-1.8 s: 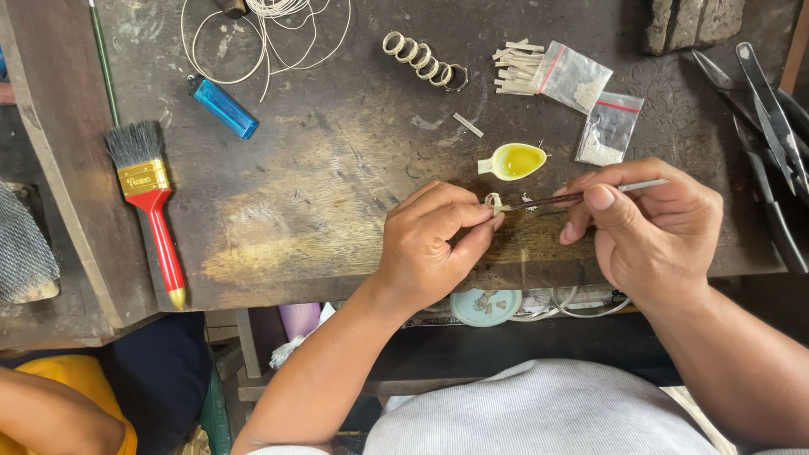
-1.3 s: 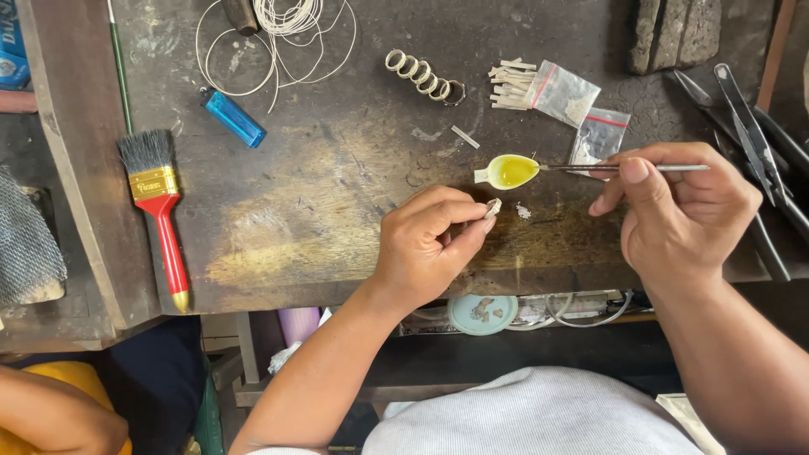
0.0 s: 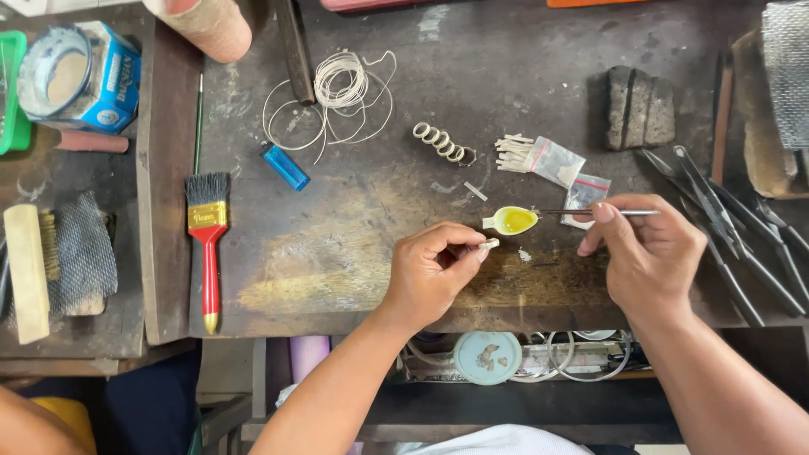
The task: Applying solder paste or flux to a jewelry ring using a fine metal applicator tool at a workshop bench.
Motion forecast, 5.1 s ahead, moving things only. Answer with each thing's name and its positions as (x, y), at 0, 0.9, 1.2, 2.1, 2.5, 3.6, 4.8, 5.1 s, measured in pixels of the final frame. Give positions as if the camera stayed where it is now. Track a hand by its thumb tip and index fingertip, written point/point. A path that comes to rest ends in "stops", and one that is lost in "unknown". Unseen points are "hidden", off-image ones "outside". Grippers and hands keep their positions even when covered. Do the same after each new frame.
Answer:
small silver ring: (489, 244) (472, 237) (487, 221) (488, 241) stops
thin brown applicator brush with silver end: (594, 212) (598, 229) (635, 211) (575, 210) (574, 210) (563, 235) (581, 215) (579, 215)
left hand: (484, 251)/(485, 246) (468, 246)/(466, 236) (484, 229)/(480, 217) (484, 242)/(485, 239) (484, 242)/(485, 239) (488, 241)/(483, 250) stops
right hand: (598, 205)/(596, 210) (600, 226)/(596, 228) (631, 208)/(629, 208) (582, 200)/(576, 206) (581, 202)/(578, 207) (574, 233)/(566, 235) (585, 211)/(584, 210) (581, 210)/(581, 210)

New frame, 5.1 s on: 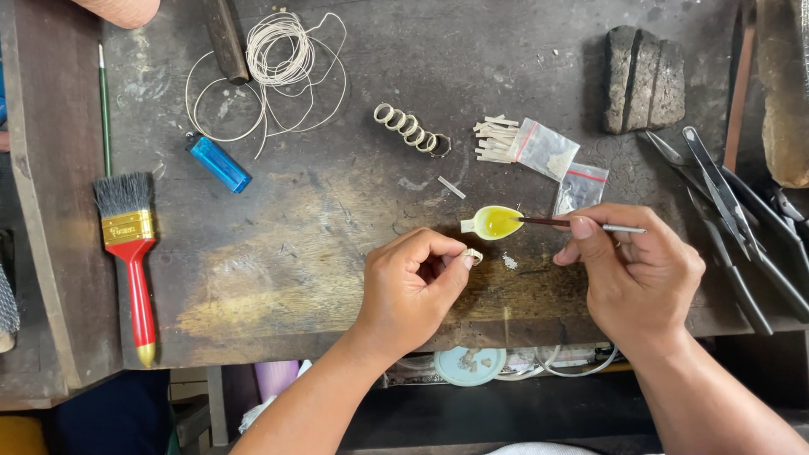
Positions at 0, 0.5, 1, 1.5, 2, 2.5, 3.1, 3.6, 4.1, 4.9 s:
thin brown applicator brush with silver end: (575, 224) (575, 246) (557, 254) (556, 258) (558, 258) (577, 228) (583, 238) (558, 262) (574, 260) (575, 242)
left hand: (466, 255)/(463, 266) (466, 255)/(463, 266) (465, 254)/(460, 267) (466, 256)/(460, 268) (466, 256)/(461, 268) (466, 255)/(463, 266) (466, 256)/(463, 266) (467, 255)/(461, 265) (467, 254)/(463, 263) (471, 258)/(476, 248)
right hand: (578, 218)/(578, 217) (587, 242)/(581, 238) (566, 256)/(559, 249) (564, 258)/(561, 253) (566, 260)/(561, 254) (578, 224)/(580, 223) (587, 234)/(589, 230) (565, 262)/(562, 256) (583, 257)/(577, 252) (572, 233)/(571, 234)

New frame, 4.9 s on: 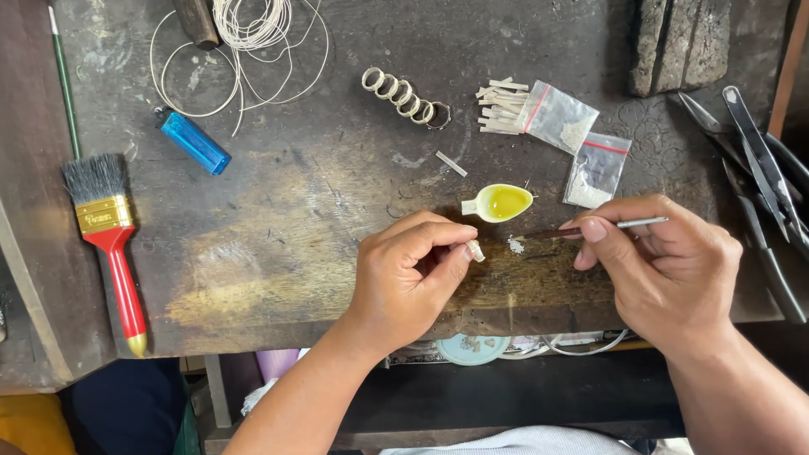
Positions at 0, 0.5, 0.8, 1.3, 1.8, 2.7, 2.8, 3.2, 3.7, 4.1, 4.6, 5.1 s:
small silver ring: (475, 250) (475, 252) (474, 261) stops
thin brown applicator brush with silver end: (589, 229) (586, 230) (604, 236) (563, 249) (563, 249) (563, 251) stops
left hand: (471, 247)/(476, 237) (468, 248)/(476, 239) (469, 256)/(477, 247) (467, 259)/(477, 257) stops
right hand: (586, 219)/(585, 219) (586, 220)/(582, 221) (606, 223)/(603, 228) (575, 246)/(570, 245) (572, 248)/(564, 243) (572, 250)/(564, 245) (572, 250)/(565, 245) (574, 251)/(568, 244) (575, 255)/(567, 243) (579, 261)/(570, 241) stops

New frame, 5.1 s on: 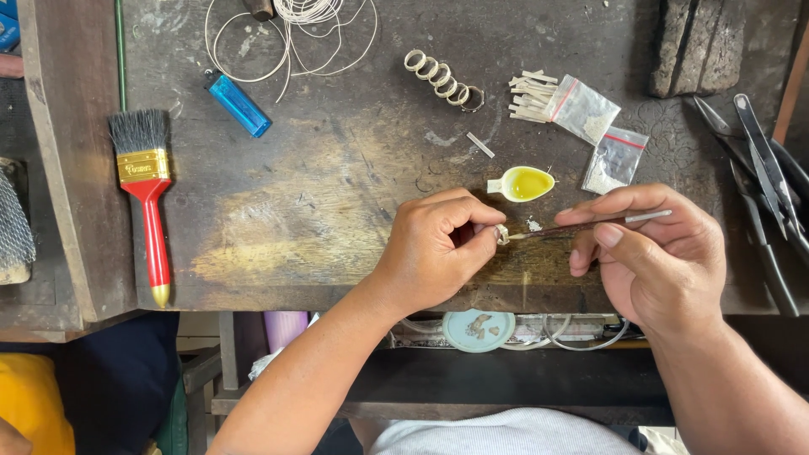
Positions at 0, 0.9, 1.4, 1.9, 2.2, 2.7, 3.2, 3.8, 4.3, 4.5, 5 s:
thin brown applicator brush with silver end: (589, 225) (589, 224) (589, 226) (589, 222) (588, 225) (601, 217) (618, 185) (627, 201) (598, 229) (601, 230) (611, 209)
right hand: (601, 234)/(592, 215) (598, 231)/(591, 215) (599, 232)/(591, 215) (598, 228)/(591, 213) (597, 229)/(590, 213) (610, 213)/(601, 207) (617, 181)/(622, 175) (628, 196)/(629, 195) (602, 225)/(604, 224) (605, 223)/(606, 225) (609, 199)/(609, 200)

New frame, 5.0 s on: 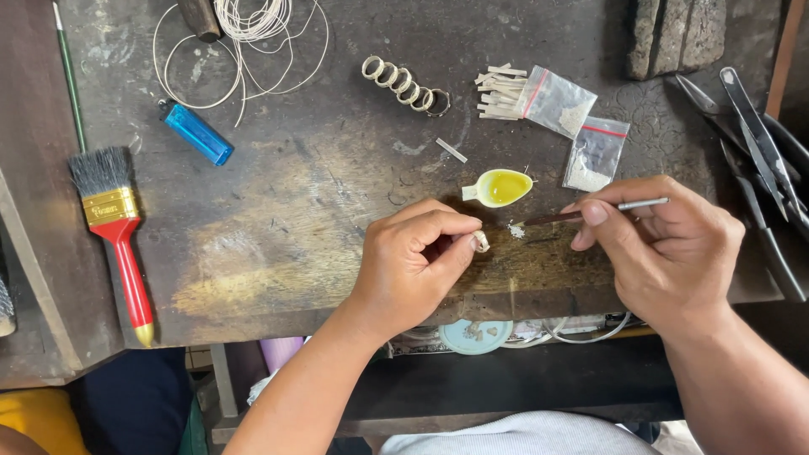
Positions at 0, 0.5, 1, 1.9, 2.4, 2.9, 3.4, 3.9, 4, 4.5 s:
thin brown applicator brush with silver end: (590, 212) (585, 213) (589, 211) (567, 226) stops
right hand: (587, 202)/(588, 203) (580, 200)/(582, 201) (587, 200)/(587, 200) (573, 221)/(567, 220) (573, 221)/(569, 220) stops

